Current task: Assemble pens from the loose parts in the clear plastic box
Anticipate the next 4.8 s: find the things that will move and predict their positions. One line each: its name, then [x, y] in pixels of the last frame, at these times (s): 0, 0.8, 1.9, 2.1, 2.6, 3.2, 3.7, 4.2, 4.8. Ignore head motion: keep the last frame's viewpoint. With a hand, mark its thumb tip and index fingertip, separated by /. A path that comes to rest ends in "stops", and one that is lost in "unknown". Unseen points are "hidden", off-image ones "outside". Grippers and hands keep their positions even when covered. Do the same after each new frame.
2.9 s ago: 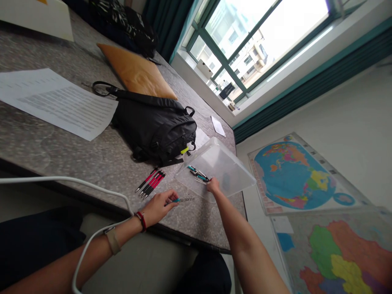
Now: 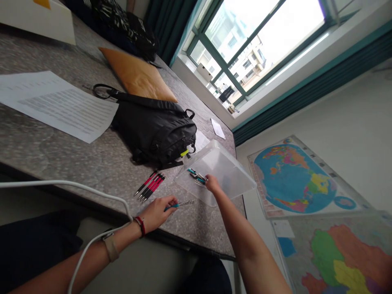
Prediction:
right hand: [206, 182]/[204, 179] [200, 179]/[200, 178] [198, 183]/[198, 181] [200, 179]/[199, 179] [208, 185]/[206, 185] [211, 185]/[208, 182] [209, 184]/[207, 183] [204, 185]/[204, 185] [206, 186]/[205, 185]

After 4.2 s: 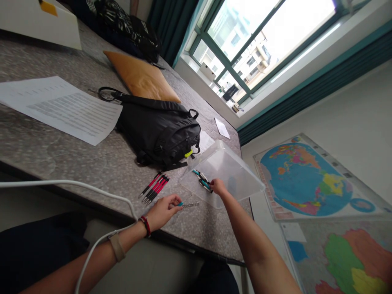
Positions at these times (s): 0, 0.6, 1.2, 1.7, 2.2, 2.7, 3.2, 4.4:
teal pen barrel: [180, 204] [180, 204] [179, 205] [180, 204] [181, 206] [181, 206] [181, 208] [194, 291]
black pen grip section: hidden hidden hidden hidden [197, 190] [197, 194] [189, 203] [210, 287]
left hand: [184, 207]/[181, 205] [183, 206]/[182, 204] [183, 208]/[181, 206] [183, 207]/[182, 204] [184, 209]/[182, 206] [184, 210]/[182, 206] [185, 211]/[185, 208] outside/[197, 280]
right hand: [209, 187]/[209, 187] [211, 188]/[210, 186] [214, 190]/[217, 191] [208, 183]/[213, 185] [202, 191]/[201, 190] [201, 194]/[199, 195] [193, 204]/[191, 202] outside/[204, 282]

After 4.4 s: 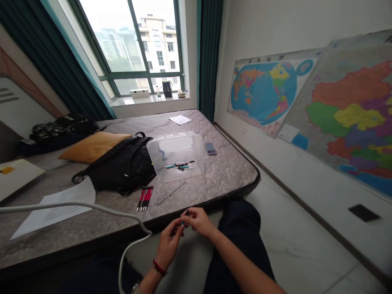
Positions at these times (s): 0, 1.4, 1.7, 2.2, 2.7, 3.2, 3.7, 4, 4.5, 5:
teal pen barrel: [181, 224] [178, 204] [179, 190] [181, 189] [184, 192] [188, 190] stops
black pen grip section: [185, 215] [181, 198] [183, 183] [184, 183] [187, 185] [191, 184] [190, 184] [190, 185] stops
left hand: [184, 225]/[186, 219] [180, 206]/[180, 204] [181, 191]/[181, 190] [182, 191]/[181, 191] [184, 192]/[184, 193] [189, 189]/[189, 192] stops
right hand: [182, 217]/[184, 216] [177, 201]/[178, 199] [180, 186]/[181, 188] [183, 183]/[183, 185] [183, 184]/[183, 185] [192, 185]/[188, 187] [190, 185]/[190, 186] [198, 181]/[197, 178] [198, 178]/[199, 178] [198, 177]/[199, 178]

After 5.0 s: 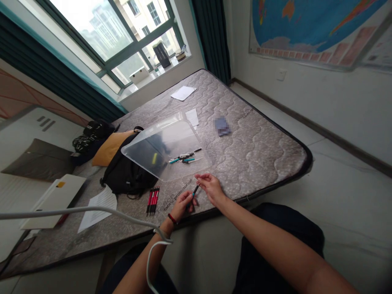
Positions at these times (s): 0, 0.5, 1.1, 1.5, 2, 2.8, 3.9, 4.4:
teal pen barrel: [194, 194] [192, 195] [191, 196] [191, 196] [191, 194] [192, 194] [189, 194] [183, 193]
left hand: [193, 195]/[195, 197] [192, 194]/[194, 197] [191, 194]/[193, 197] [192, 195]/[193, 196] [191, 194]/[191, 195] [191, 195]/[191, 197] [188, 195]/[188, 195] [186, 195]/[187, 192]
right hand: [198, 180]/[202, 178] [196, 183]/[199, 178] [195, 183]/[194, 178] [193, 183]/[194, 180] [195, 180]/[192, 180] [198, 184]/[201, 191] [194, 183]/[199, 190] [194, 184]/[198, 190]

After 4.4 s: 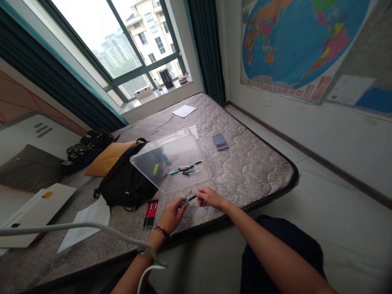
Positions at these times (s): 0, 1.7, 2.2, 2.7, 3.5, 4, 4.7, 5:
teal pen barrel: [185, 203] hidden [162, 220] [161, 218] [158, 216] [152, 213] stops
black pen grip section: [192, 198] hidden [164, 216] [163, 215] [159, 213] [153, 209] stops
right hand: [196, 193]/[199, 199] [192, 204]/[191, 205] [196, 204]/[194, 204] [195, 205]/[192, 204] [186, 173]/[188, 173] [188, 174]/[188, 173] [187, 174]/[188, 174] [183, 170]/[184, 170]

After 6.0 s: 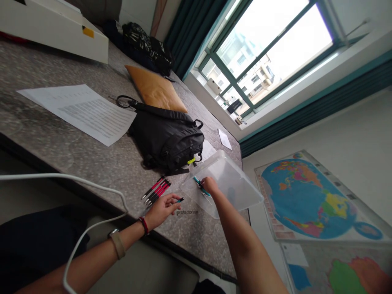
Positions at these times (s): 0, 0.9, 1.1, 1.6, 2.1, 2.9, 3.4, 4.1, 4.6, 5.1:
teal pen barrel: [177, 201] [177, 202] [177, 201] [174, 202] [175, 203] [178, 209] [179, 210] [180, 212] [180, 215] [181, 217]
black pen grip section: [181, 199] [181, 200] [181, 200] [178, 200] [178, 202] [182, 207] [183, 208] [184, 210] [184, 213] [185, 216]
small pen tip: hidden hidden hidden [185, 193] [180, 199] [186, 207] [185, 207] [187, 208] [188, 212] [188, 215]
left hand: [182, 204]/[181, 200] [182, 205]/[182, 201] [182, 204]/[181, 201] [179, 205]/[176, 203] [180, 206]/[177, 204] [182, 210]/[181, 209] [182, 211]/[182, 211] [183, 213]/[184, 214] [185, 213]/[185, 219] [185, 216]/[184, 223]
right hand: [204, 184]/[201, 185] [203, 187]/[202, 186] [203, 188]/[201, 188] [185, 195]/[186, 191] [179, 196]/[179, 197] [187, 204]/[187, 205] [185, 207]/[184, 208] [188, 210]/[185, 207] [188, 210]/[188, 213] [189, 212]/[189, 217]

